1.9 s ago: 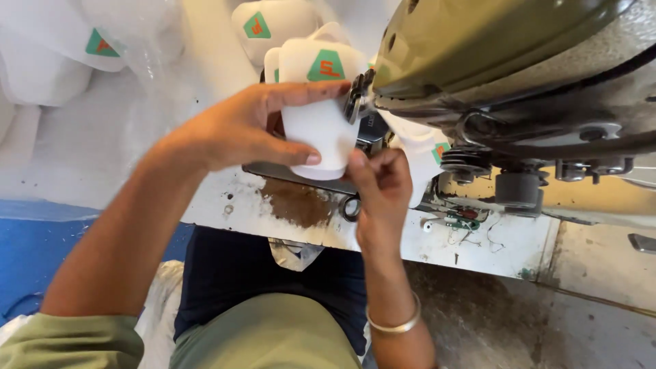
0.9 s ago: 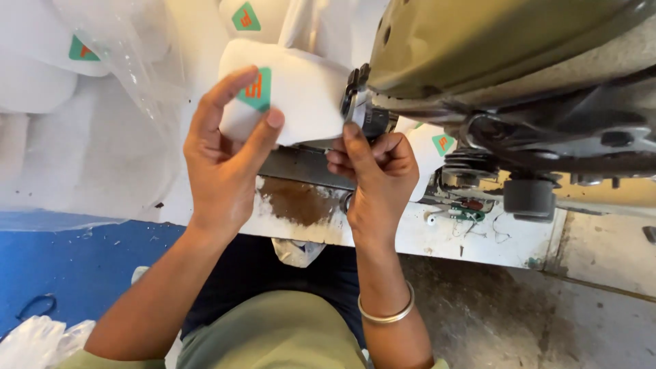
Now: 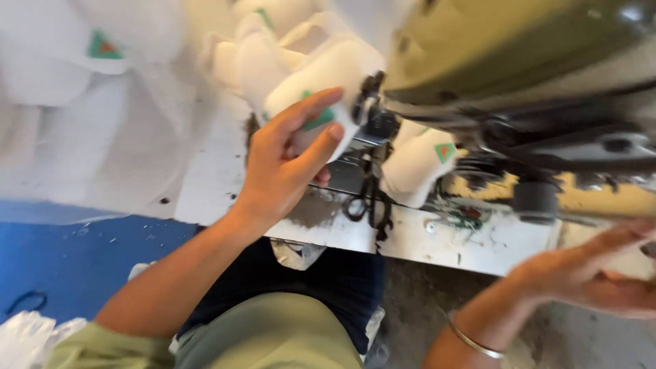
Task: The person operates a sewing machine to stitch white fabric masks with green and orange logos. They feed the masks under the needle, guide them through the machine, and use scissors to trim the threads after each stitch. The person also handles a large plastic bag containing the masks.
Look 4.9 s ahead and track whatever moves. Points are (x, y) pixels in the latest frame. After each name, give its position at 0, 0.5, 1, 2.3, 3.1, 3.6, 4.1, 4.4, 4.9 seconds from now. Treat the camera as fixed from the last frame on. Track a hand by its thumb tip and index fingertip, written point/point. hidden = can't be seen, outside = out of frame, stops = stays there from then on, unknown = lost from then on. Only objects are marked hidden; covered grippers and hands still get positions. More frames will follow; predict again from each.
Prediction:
white fabric piece with green and orange logo: (323, 92) (253, 132) stops
white fabric piece with green and orange logo: hidden outside (179, 150) (342, 127) (352, 92) (312, 92) (313, 116) (322, 128) (342, 98)
left hand: (338, 131)/(338, 93) (67, 44)/outside (179, 181)/(163, 155) (348, 187)/(364, 111) (336, 147)/(386, 75) (350, 150)/(329, 81) (317, 142)/(309, 109) (342, 179)/(337, 144) (351, 127)/(357, 90)
right hand: (628, 226)/(650, 248) (542, 221)/(565, 230) (286, 228)/(295, 198) (628, 229)/outside (374, 145)/(390, 165) (382, 145)/(392, 163) (385, 134)/(400, 160) (376, 140)/(396, 162) unknown

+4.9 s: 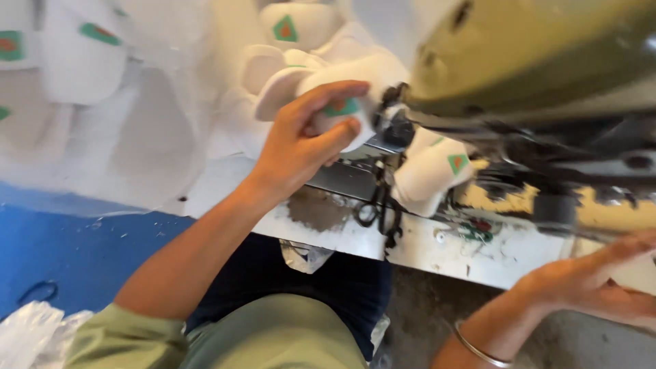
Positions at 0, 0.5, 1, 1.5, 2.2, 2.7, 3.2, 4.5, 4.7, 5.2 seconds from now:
white fabric piece with green and orange logo: (348, 97) (337, 89) stops
white fabric piece with green and orange logo: (84, 51) (84, 51) (145, 133) (298, 237) (333, 163) (332, 134) (339, 119) (323, 145) (332, 132) (353, 101)
left hand: (358, 126)/(364, 90) (77, 69)/outside (170, 165)/(141, 153) (279, 257)/(258, 205) (370, 216)/(362, 149) (350, 188)/(359, 118) (338, 173)/(367, 101) (342, 202)/(337, 164) (352, 184)/(343, 141) (349, 135)/(356, 96)

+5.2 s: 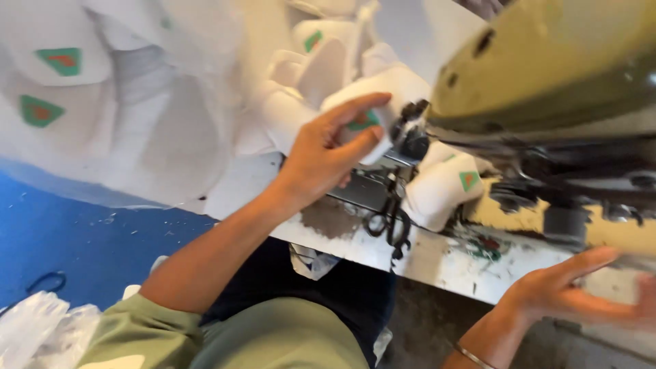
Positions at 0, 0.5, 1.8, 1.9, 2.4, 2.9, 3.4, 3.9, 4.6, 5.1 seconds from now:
white fabric piece with green and orange logo: (374, 108) (321, 81) stops
white fabric piece with green and orange logo: (144, 21) (111, 17) (363, 169) (371, 149) (379, 127) (384, 99) (348, 100) (355, 138) (364, 112) (360, 113)
left hand: (373, 137)/(380, 102) (146, 47)/(103, 38) (388, 230)/(393, 163) (394, 206)/(395, 132) (368, 184)/(395, 112) (362, 149)/(412, 80) (366, 148)/(357, 99) (363, 190)/(359, 153) (382, 138)/(376, 96) (151, 109)/(89, 87)
right hand: (608, 259)/(650, 284) (483, 219)/(505, 224) (397, 178)/(399, 169) (409, 162)/(419, 164) (607, 259)/(625, 278) (393, 157)/(403, 174) (400, 150)/(418, 171) (396, 154)/(413, 172) (651, 262)/outside (636, 280)/outside

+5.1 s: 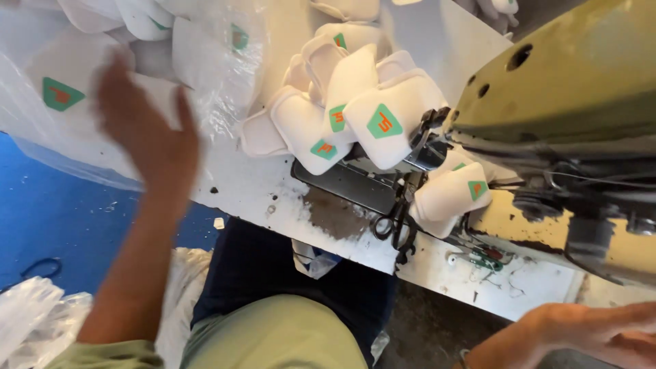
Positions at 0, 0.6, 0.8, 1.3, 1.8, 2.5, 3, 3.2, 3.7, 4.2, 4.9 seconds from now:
white fabric piece with green and orange logo: (159, 103) (284, 229) (325, 233) (361, 226) (386, 157) (393, 131) (397, 107) (369, 98) (361, 137) (378, 141) (383, 107)
left hand: (184, 97)/(130, 71) (277, 228)/(234, 171) (310, 232)/(299, 184) (370, 280)/(388, 247) (415, 208)/(417, 138) (389, 182)/(423, 117) (392, 148)/(429, 100) (402, 172)/(411, 103) (363, 167)/(356, 133) (397, 181)/(396, 142) (332, 130)/(331, 97)
right hand: (652, 305)/outside (320, 257)/(342, 223) (358, 248)/(354, 234) (398, 239)/(400, 225) (432, 164)/(451, 171) (553, 255)/(521, 233) (426, 158)/(436, 182) (424, 161)/(434, 179) (430, 160)/(439, 183) (424, 183)/(446, 194) (637, 278)/outside

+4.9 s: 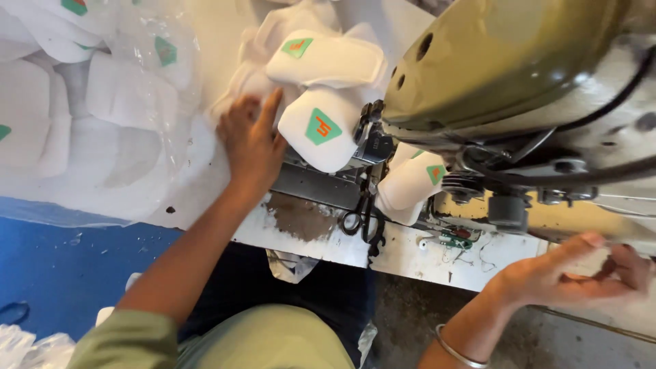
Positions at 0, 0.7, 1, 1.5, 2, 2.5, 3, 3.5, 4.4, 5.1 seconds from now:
large clear plastic bag of fabric pieces: (92, 92) (92, 92) (92, 92) (92, 92) (64, 58) (7, 95) (113, 45) (72, 50) (74, 60) (51, 16)
left hand: (286, 131)/(277, 97) (290, 184)/(300, 165) (294, 193)/(300, 173) outside outside (3, 274)/outside outside outside (7, 211)/(22, 164) (55, 186)/(51, 178)
right hand: (594, 238)/(620, 252) (526, 263)/(528, 265) (557, 222)/(549, 208) (541, 246)/(533, 252) (166, 201)/(175, 183) outside outside outside (206, 144)/(238, 122) (238, 87)/(218, 64)

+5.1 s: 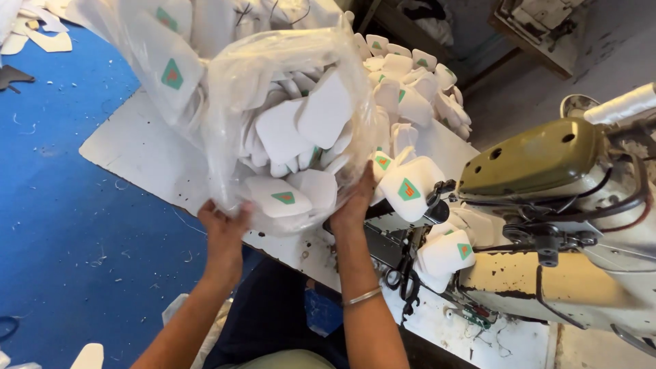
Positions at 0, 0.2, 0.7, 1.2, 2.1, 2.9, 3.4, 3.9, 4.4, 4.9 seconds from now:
white fabric piece with green and orange logo: (313, 191) (313, 191) (313, 191) (313, 191) (363, 284) (401, 318) (417, 321) (437, 283) (480, 214) (482, 210)
large clear plastic bag of fabric pieces: (251, 97) (253, 100) (240, 105) (244, 115) (253, 146) stops
left hand: (235, 202)/(219, 196) (240, 211)/(245, 195) (235, 216)/(233, 208) (231, 223)/(211, 211) (318, 269)/(305, 236) (354, 286)/(358, 275) (376, 298)/(389, 287) (404, 325)/(418, 280) (426, 262)/(428, 209) (412, 254)/(431, 208)
right hand: (371, 167)/(355, 150) (356, 155)/(341, 151) (343, 143)/(337, 141) (349, 153)/(353, 154) (364, 301)/(362, 293) (380, 342)/(369, 341) (395, 317)/(384, 309) (418, 293)/(407, 285) (431, 256)/(442, 258) (561, 314)/(588, 332)

